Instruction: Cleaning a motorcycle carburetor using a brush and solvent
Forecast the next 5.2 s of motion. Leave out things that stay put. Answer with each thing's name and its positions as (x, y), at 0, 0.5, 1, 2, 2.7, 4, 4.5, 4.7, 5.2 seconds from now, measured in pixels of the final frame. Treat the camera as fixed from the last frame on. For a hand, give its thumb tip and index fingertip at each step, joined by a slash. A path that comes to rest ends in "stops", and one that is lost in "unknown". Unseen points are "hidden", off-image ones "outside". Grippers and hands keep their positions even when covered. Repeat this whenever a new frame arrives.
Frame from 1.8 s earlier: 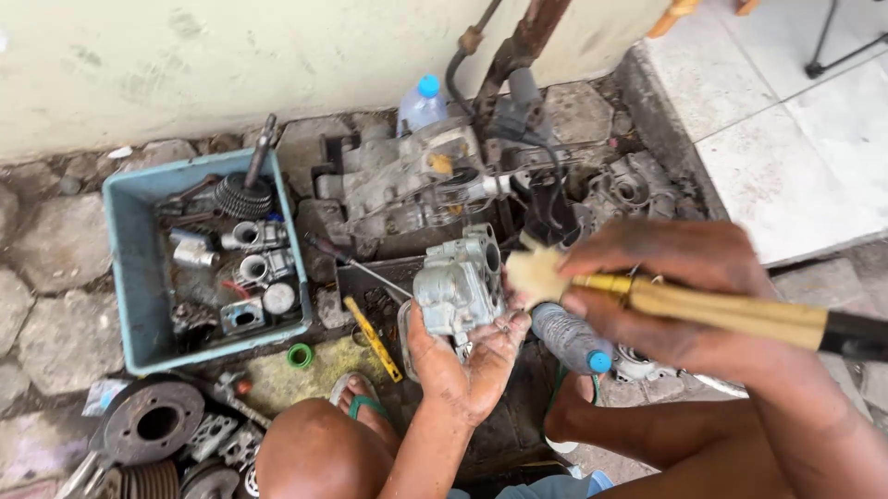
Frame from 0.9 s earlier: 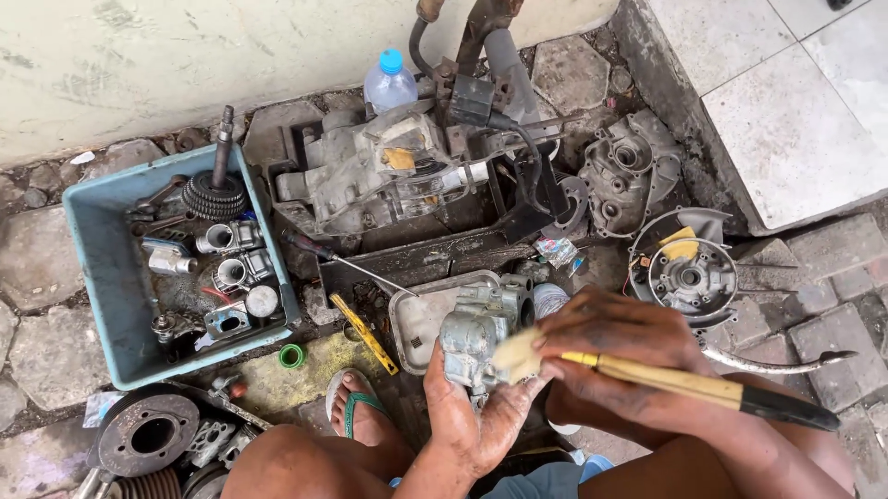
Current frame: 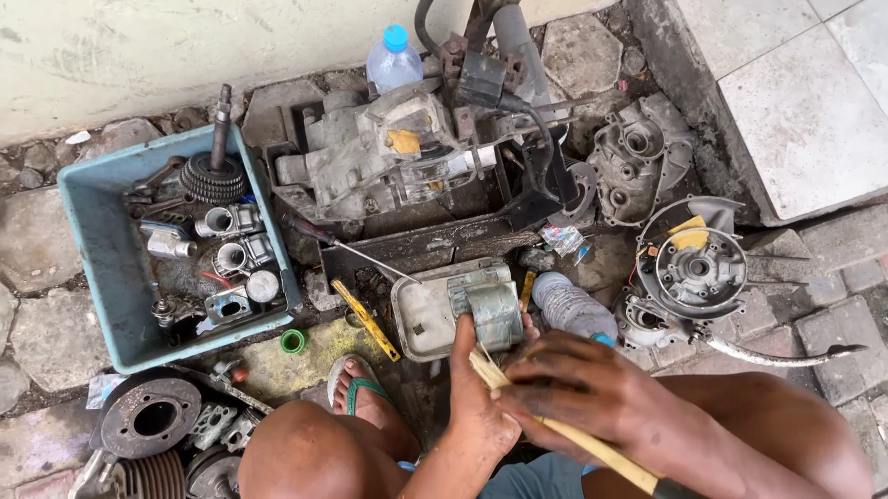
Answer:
silver metal carburetor: (486, 308) (491, 306) (478, 299) (485, 304) (489, 309) (484, 310) (474, 316) (472, 320) (479, 321)
yellow paintbrush with black tip: (590, 444) (617, 424) (586, 431) (669, 410) (658, 396) (634, 396) (666, 392) (649, 393) (668, 390)
left hand: (462, 321)/(524, 337) (466, 317)/(519, 313) (445, 311)/(521, 295) (461, 317)/(519, 285) (478, 319)/(529, 288) (464, 323)/(531, 291) (459, 326)/(517, 296) (460, 327)/(525, 302) (464, 334)/(513, 307)
right hand: (512, 414)/(503, 394) (521, 400)/(508, 377) (535, 400)/(502, 381) (552, 369)/(552, 349) (549, 361)/(543, 343) (550, 376)/(538, 354) (561, 374)/(550, 346) (561, 372)/(547, 348) (567, 366)/(558, 342)

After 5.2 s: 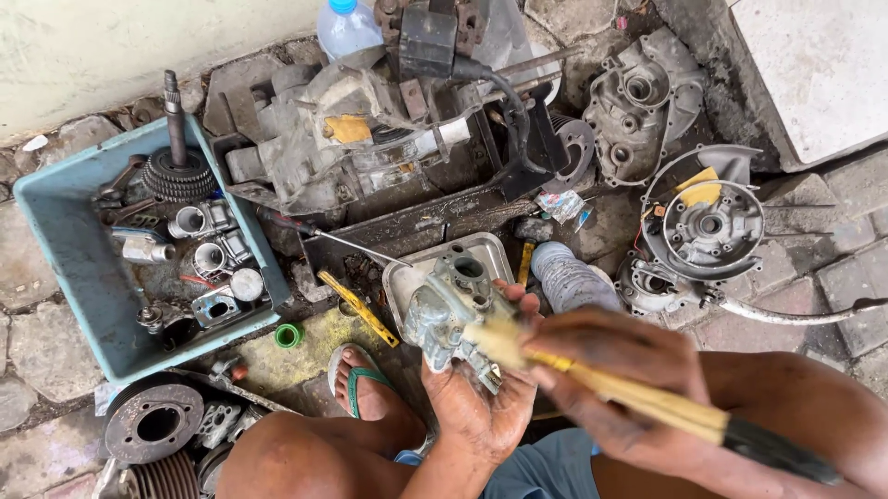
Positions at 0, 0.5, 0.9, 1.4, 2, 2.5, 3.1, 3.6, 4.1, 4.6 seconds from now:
silver metal carburetor: (455, 313) (492, 340) (495, 341) (504, 367) (496, 360) (505, 366) (510, 371) (508, 359) (481, 311) (485, 323)
yellow paintbrush with black tip: (652, 403) (720, 371) (731, 430) (752, 415) (763, 368) (744, 407) (739, 382) (726, 406) (703, 329) (552, 254)
left hand: (439, 330)/(493, 294) (462, 357)/(543, 315) (476, 353)/(554, 341) (473, 365)/(572, 362) (462, 373)/(556, 380) (473, 366)/(570, 367) (478, 372)/(580, 362) (483, 355)/(565, 361) (510, 341)/(467, 280) (515, 354)/(455, 289)
right hand: (537, 378)/(526, 350) (606, 356)/(587, 323) (595, 409)/(584, 375) (626, 352)/(616, 322) (656, 354)/(641, 338) (624, 377)/(619, 344) (605, 376)/(602, 344) (607, 374)/(598, 344) (602, 304)/(596, 276) (517, 252)/(507, 237)

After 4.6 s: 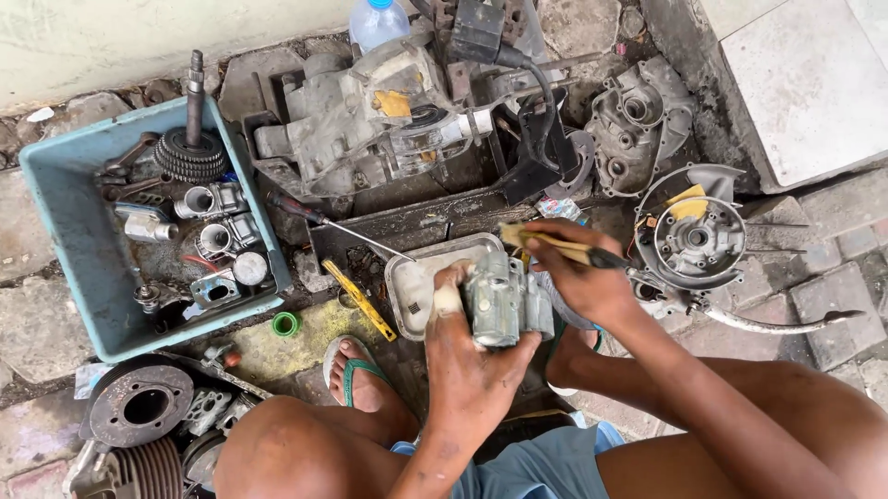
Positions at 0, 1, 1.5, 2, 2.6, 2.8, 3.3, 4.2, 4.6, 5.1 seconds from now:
silver metal carburetor: (505, 299) (504, 314) (537, 315) (536, 304) (521, 308) (524, 310) (524, 334) (552, 308) (552, 328) (547, 330)
yellow paintbrush with black tip: (562, 247) (674, 192) (628, 428) (654, 399) (651, 405) (666, 400) (666, 369) (686, 357) (695, 323) (696, 312)
left hand: (532, 328)/(477, 267) (518, 326)/(477, 276) (544, 339)/(515, 283) (521, 322)/(510, 274) (523, 326)/(504, 287) (510, 336)/(505, 285) (529, 318)/(515, 291) (535, 318)/(537, 275) (539, 323)/(546, 280) (541, 325)/(542, 278)
right hand: (530, 243)/(520, 230) (571, 215)/(564, 186) (550, 390)/(551, 377) (566, 373)/(565, 355) (567, 390)/(560, 367) (566, 369)/(567, 350) (564, 362)/(566, 342) (571, 345)/(569, 329) (587, 345)/(591, 341) (597, 337)/(583, 315)

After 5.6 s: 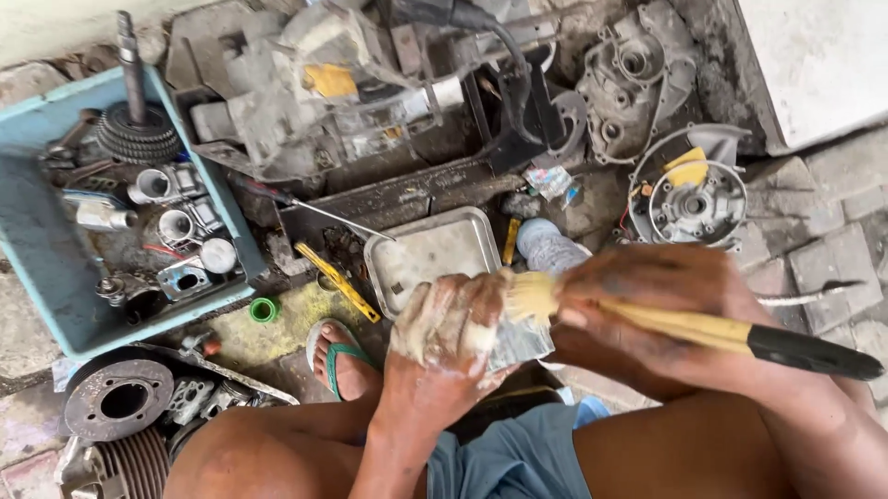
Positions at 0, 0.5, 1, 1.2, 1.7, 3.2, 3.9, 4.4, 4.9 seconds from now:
silver metal carburetor: (516, 330) (495, 315) (478, 310) (480, 304) (483, 310) (415, 295) (415, 288) (416, 295) (407, 296)
yellow paintbrush with black tip: (691, 327) (676, 348) (684, 346) (670, 364) (690, 338) (542, 439) (549, 423) (547, 427) (544, 429)
left hand: (517, 331)/(502, 276) (520, 348)/(488, 273) (508, 340)/(468, 260) (504, 333)/(454, 253) (507, 357)/(462, 251) (362, 302)/(453, 253) (372, 300)/(437, 256) (382, 299)/(471, 267) (367, 303)/(468, 268)
right hand: (574, 344)/(562, 322) (567, 361)/(555, 350) (560, 357)/(545, 336) (553, 362)/(539, 346) (560, 334)/(549, 321) (471, 395)/(460, 375) (501, 362)/(466, 358) (505, 390)/(472, 375) (504, 389)/(467, 378)

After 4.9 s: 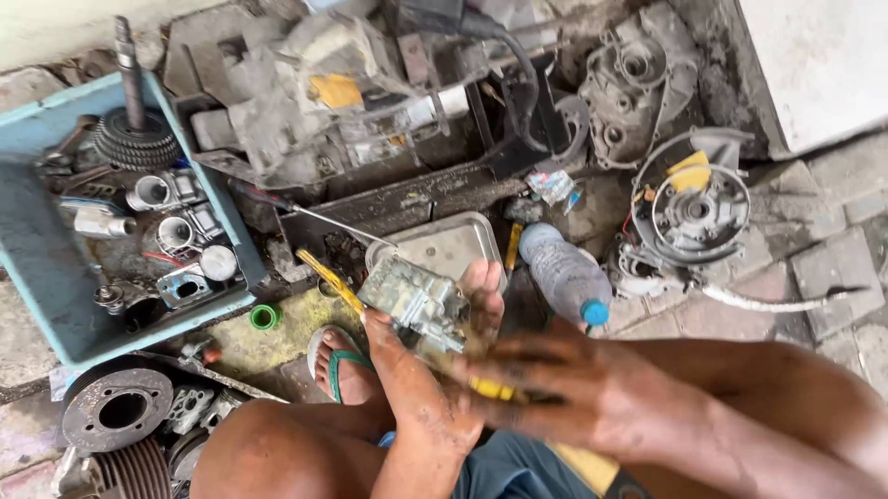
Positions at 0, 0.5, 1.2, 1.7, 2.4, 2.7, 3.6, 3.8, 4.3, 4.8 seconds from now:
silver metal carburetor: (415, 301) (416, 311) (412, 308) (421, 306) (442, 322) (447, 333) (502, 353) (496, 328) (498, 321) (493, 316)
yellow paintbrush with black tip: (555, 438) (550, 448) (548, 440) (554, 428) (692, 373) (714, 366) (734, 359) (720, 371) (673, 363) (591, 388)
left hand: (375, 308)/(476, 273) (367, 312)/(473, 276) (364, 314)/(475, 277) (378, 311)/(477, 285) (404, 334)/(504, 301) (392, 359)/(523, 285) (498, 381)/(540, 290) (538, 344)/(501, 291) (518, 331)/(501, 291) (520, 334)/(504, 288)
right hand: (514, 396)/(477, 386) (509, 390)/(471, 386) (501, 386)/(465, 379) (509, 390)/(484, 382) (554, 353)/(548, 336) (574, 356)/(567, 338) (602, 361)/(585, 350) (590, 351)/(569, 337) (563, 354)/(549, 342) (545, 355)/(537, 336)

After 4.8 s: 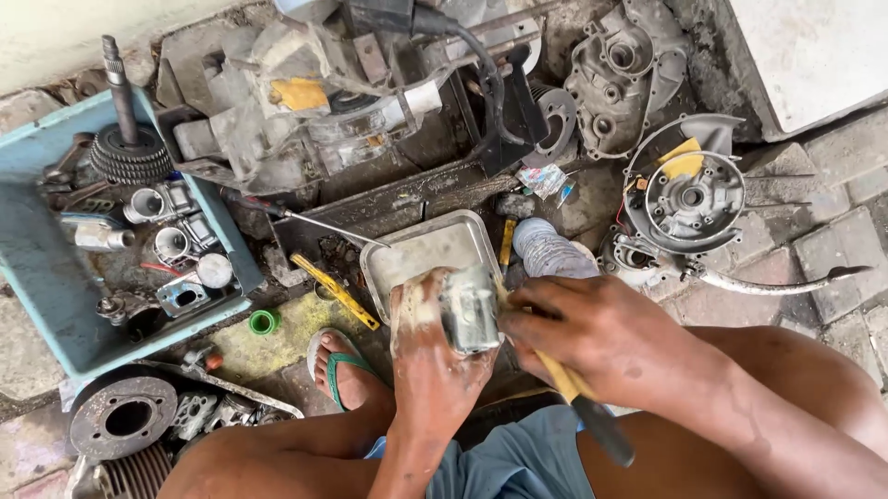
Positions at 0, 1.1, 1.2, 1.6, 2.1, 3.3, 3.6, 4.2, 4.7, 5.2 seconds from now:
silver metal carburetor: (469, 310) (421, 289) (425, 291) (400, 289) (412, 288) (420, 284) (417, 290) (405, 285) (412, 290) (407, 294)
yellow paintbrush with black tip: (562, 377) (549, 414) (533, 395) (521, 371) (495, 372) (498, 356) (514, 330) (487, 352) (501, 338) (539, 331)
left hand: (497, 326)/(478, 282) (390, 316)/(416, 308) (398, 314)/(419, 301) (397, 311)/(377, 281) (423, 305)/(383, 288) (407, 307)/(376, 279) (405, 309)/(372, 275) (410, 299)/(374, 272) (405, 306)/(371, 291) (414, 309)/(398, 298)
right hand: (516, 347)/(507, 328) (500, 386)/(470, 355) (487, 369)/(455, 339) (472, 346)/(446, 320) (444, 335)/(431, 323) (479, 357)/(468, 332) (477, 354)/(464, 327) (495, 355)/(459, 327) (472, 350)/(459, 328) (497, 346)/(484, 322)

